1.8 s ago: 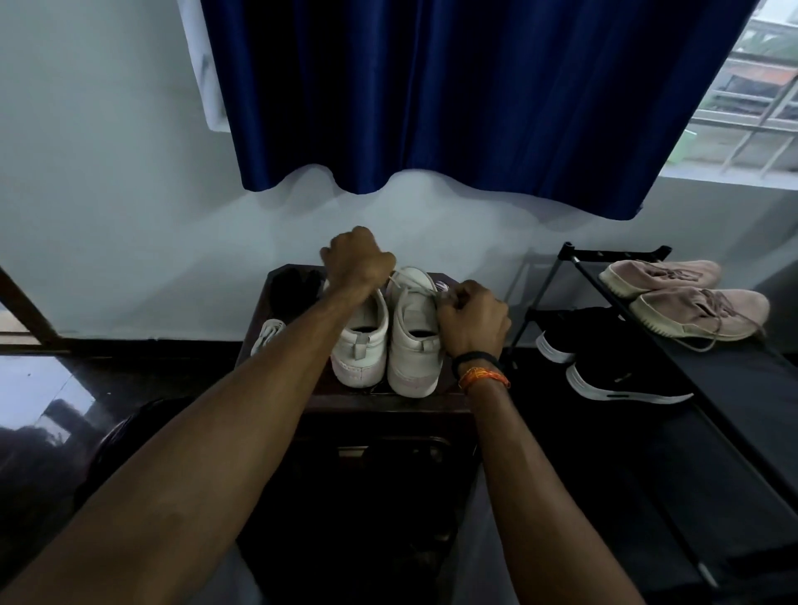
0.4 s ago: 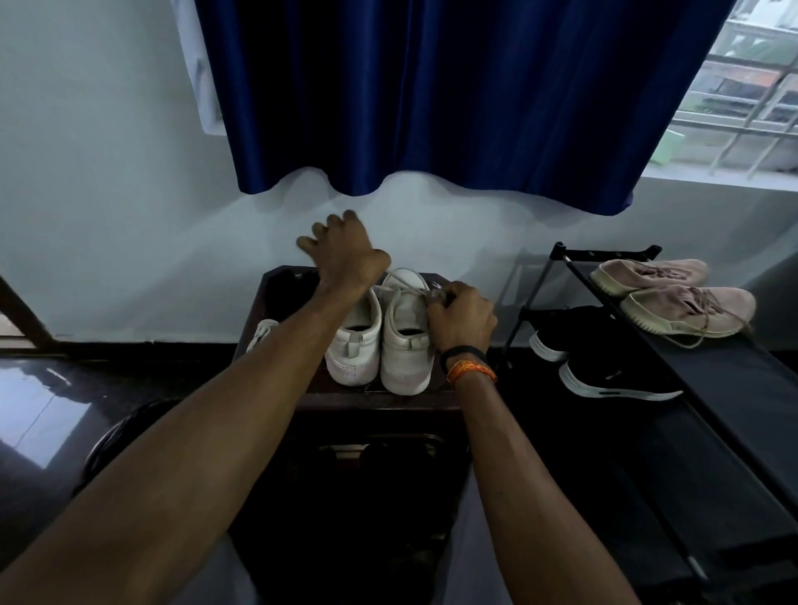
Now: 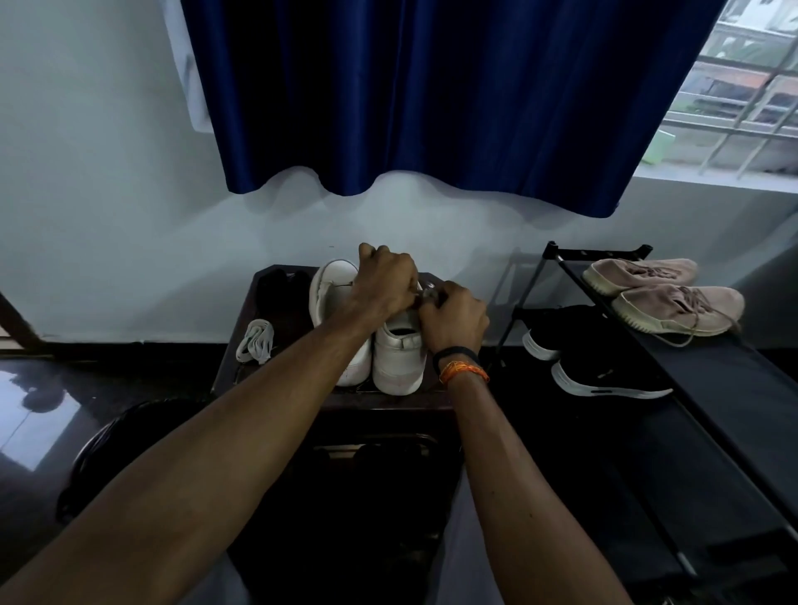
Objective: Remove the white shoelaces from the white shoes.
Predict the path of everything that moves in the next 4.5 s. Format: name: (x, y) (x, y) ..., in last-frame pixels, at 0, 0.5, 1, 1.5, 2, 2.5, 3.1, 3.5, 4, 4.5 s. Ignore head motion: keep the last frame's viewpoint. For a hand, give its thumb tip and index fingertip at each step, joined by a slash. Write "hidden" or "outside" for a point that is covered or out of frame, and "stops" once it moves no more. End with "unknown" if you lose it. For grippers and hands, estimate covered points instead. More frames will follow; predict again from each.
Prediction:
white shoelace: (420, 293) (379, 282) (422, 293) (375, 282) (398, 286) (389, 285) (404, 281) (391, 285) (403, 284) (403, 289)
left hand: (416, 286)/(412, 286) (331, 241)/(318, 241) (415, 291)/(415, 292) (341, 230)/(330, 225) (364, 278)/(376, 276) (394, 294)/(383, 302) (383, 285)/(370, 293) (379, 290)/(370, 296) stops
right hand: (432, 298)/(429, 291) (434, 300)/(428, 295) (433, 298)/(430, 289) (437, 295)/(430, 293) (414, 298)/(409, 277) (407, 291)/(399, 291) (411, 281)/(409, 268) (401, 280)/(397, 280) (404, 286)/(402, 276) (435, 278)/(443, 279)

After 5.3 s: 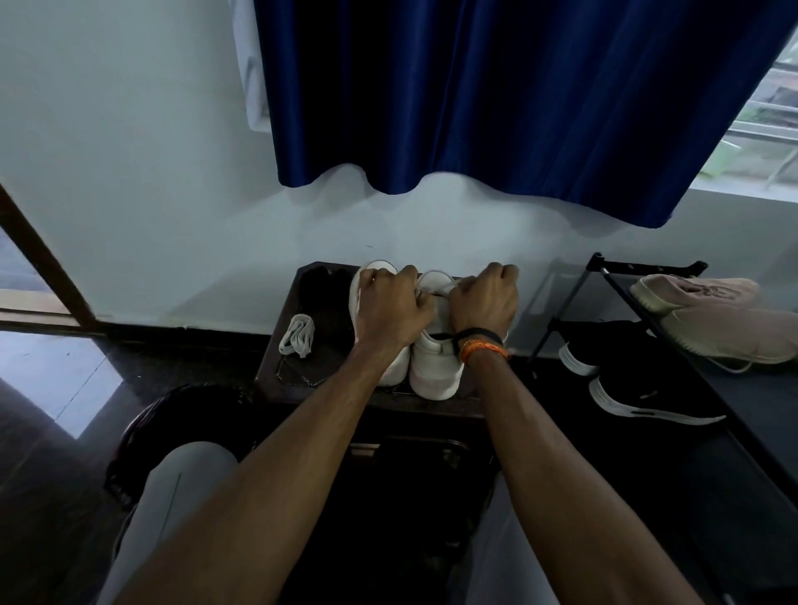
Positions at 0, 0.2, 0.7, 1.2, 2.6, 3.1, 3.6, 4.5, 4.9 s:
white shoelace: (443, 291) (440, 289) (439, 287) (432, 286) (434, 291) (453, 289) (476, 303) (447, 287) (445, 288)
left hand: (419, 292)/(410, 295) (420, 291)/(410, 295) (420, 291)/(411, 295) (421, 292)/(411, 296) (421, 291)/(410, 296) (419, 295)/(411, 303) (426, 297)/(442, 286) (423, 265)/(413, 256) (432, 275)/(443, 269)
right hand: (473, 285)/(482, 283) (442, 283)/(449, 276) (457, 286)/(469, 280) (441, 288)/(444, 287) (435, 289)/(432, 288) (476, 281)/(479, 283) (497, 294)/(493, 298) (471, 287)/(470, 295) (464, 289)/(466, 296)

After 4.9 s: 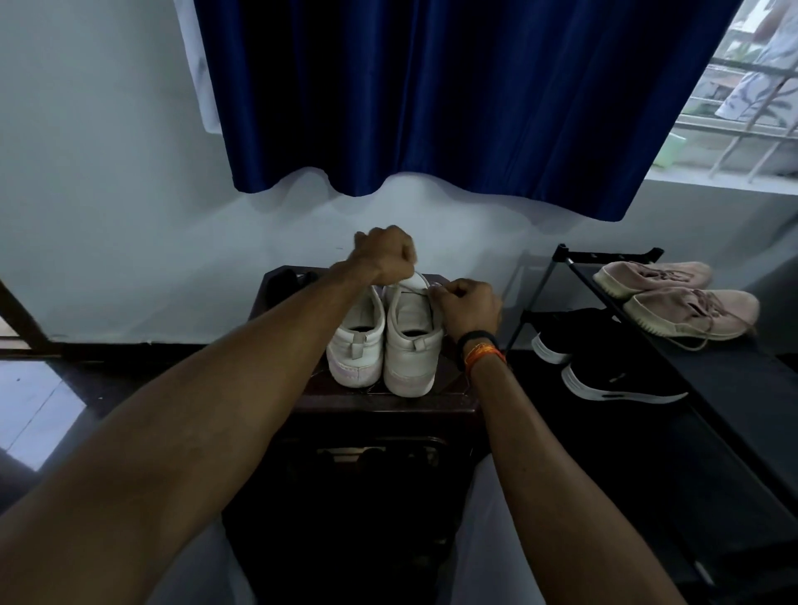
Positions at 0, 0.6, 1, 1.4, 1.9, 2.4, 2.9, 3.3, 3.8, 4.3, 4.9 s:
white shoelace: (415, 284) (426, 290) (388, 277) (432, 287) (383, 280) (430, 287) (416, 286) (430, 288) (388, 278) (335, 280) (373, 281)
left hand: (401, 273)/(412, 266) (410, 277)/(407, 269) (343, 245)/(330, 230) (424, 289)/(421, 288) (341, 248)/(326, 240) (425, 292)/(422, 289) (415, 279)/(408, 276) (422, 284)/(419, 275) (352, 250)/(328, 238) (420, 287)/(422, 288) (354, 259)/(337, 243)

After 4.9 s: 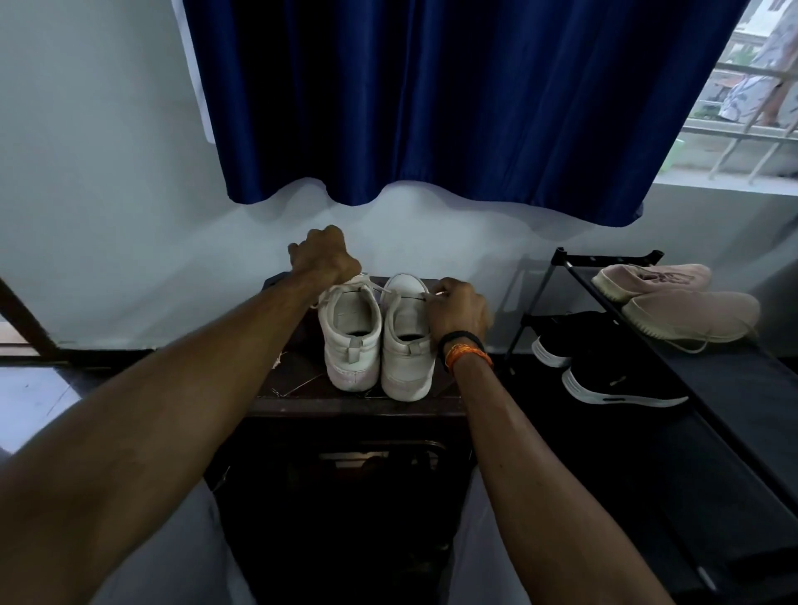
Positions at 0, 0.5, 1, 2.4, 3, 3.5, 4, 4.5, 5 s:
white shoelace: (370, 286) (409, 289) (422, 293) (416, 246) (423, 199) (409, 209) (403, 242) (423, 241) (418, 212)
left hand: (352, 265)/(334, 249) (402, 289)/(402, 288) (412, 295)/(408, 285) (399, 282)/(386, 262) (406, 302)/(394, 290) (398, 251)/(408, 264) (401, 226)/(407, 237) (398, 275)/(394, 250) (407, 292)/(407, 274)
right hand: (437, 299)/(426, 288) (428, 298)/(422, 286) (431, 304)/(425, 288) (397, 270)/(406, 272) (434, 155)/(432, 159) (408, 204)/(404, 201) (389, 271)/(393, 274) (409, 253)/(410, 262) (423, 168)/(416, 176)

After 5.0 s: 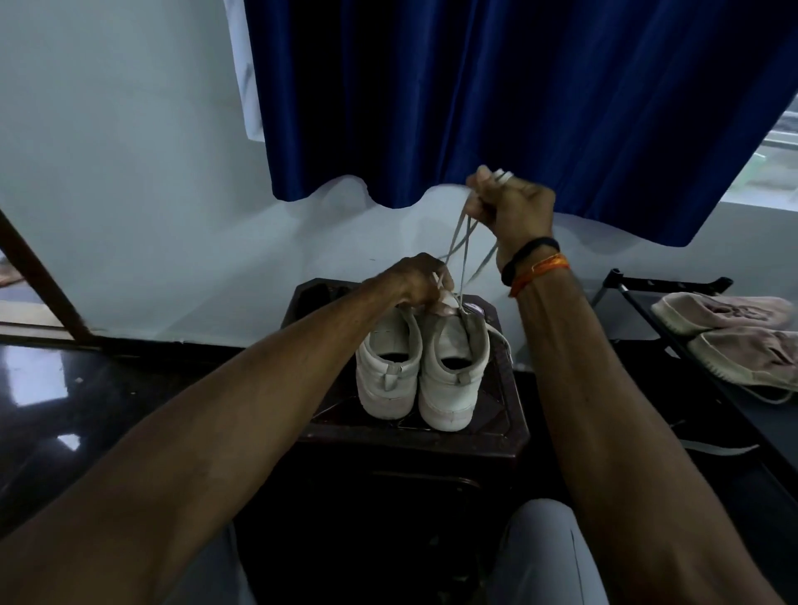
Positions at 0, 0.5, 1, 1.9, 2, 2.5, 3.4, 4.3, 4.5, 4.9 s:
white shoelace: (471, 227) (452, 244) (471, 251) (462, 278) (462, 259) (462, 269) (462, 266) (442, 265) (440, 253) (450, 266)
left hand: (449, 312)/(450, 291) (454, 249)/(453, 274) (467, 237)/(471, 257) (450, 319)/(441, 297) (451, 321)/(439, 299) (456, 265)/(466, 279) (457, 273)/(458, 280) (428, 257)/(441, 267) (425, 235)/(436, 244) (429, 230)/(439, 236)
right hand: (482, 179)/(473, 188) (474, 225)/(472, 226) (435, 270)/(456, 291) (466, 245)/(462, 253) (467, 223)/(464, 225) (467, 226)/(466, 226) (445, 295)/(464, 295) (447, 299)/(449, 297) (458, 294)/(452, 290) (456, 260)/(435, 264)

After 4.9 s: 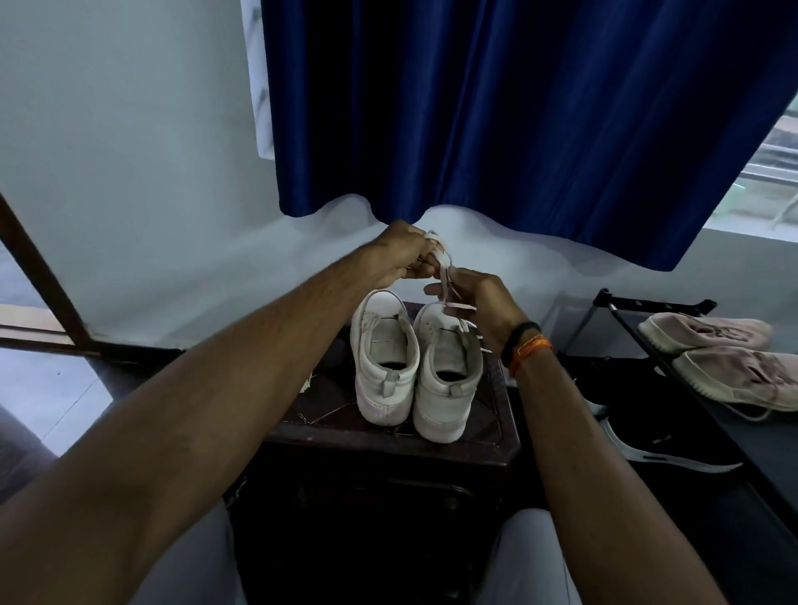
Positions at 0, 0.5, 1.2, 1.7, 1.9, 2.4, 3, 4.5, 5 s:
white shoelace: (446, 281) (433, 278) (408, 308) (371, 348) (378, 353) (397, 356) (398, 306) (378, 336) (381, 338)
left hand: (427, 247)/(436, 253) (423, 255)/(434, 254) (308, 281)/(316, 273) (331, 245)/(344, 261) (380, 253)/(399, 275) (391, 330)/(393, 323) (390, 333)/(362, 274) (363, 253)/(383, 272) (384, 266)/(396, 278)
right hand: (452, 275)/(433, 278) (450, 287)/(437, 303) (499, 294)/(508, 295) (484, 277)/(460, 300) (421, 271)/(403, 294) (389, 290)/(371, 308) (399, 279)/(384, 284) (403, 271)/(389, 281) (393, 272)/(386, 272)

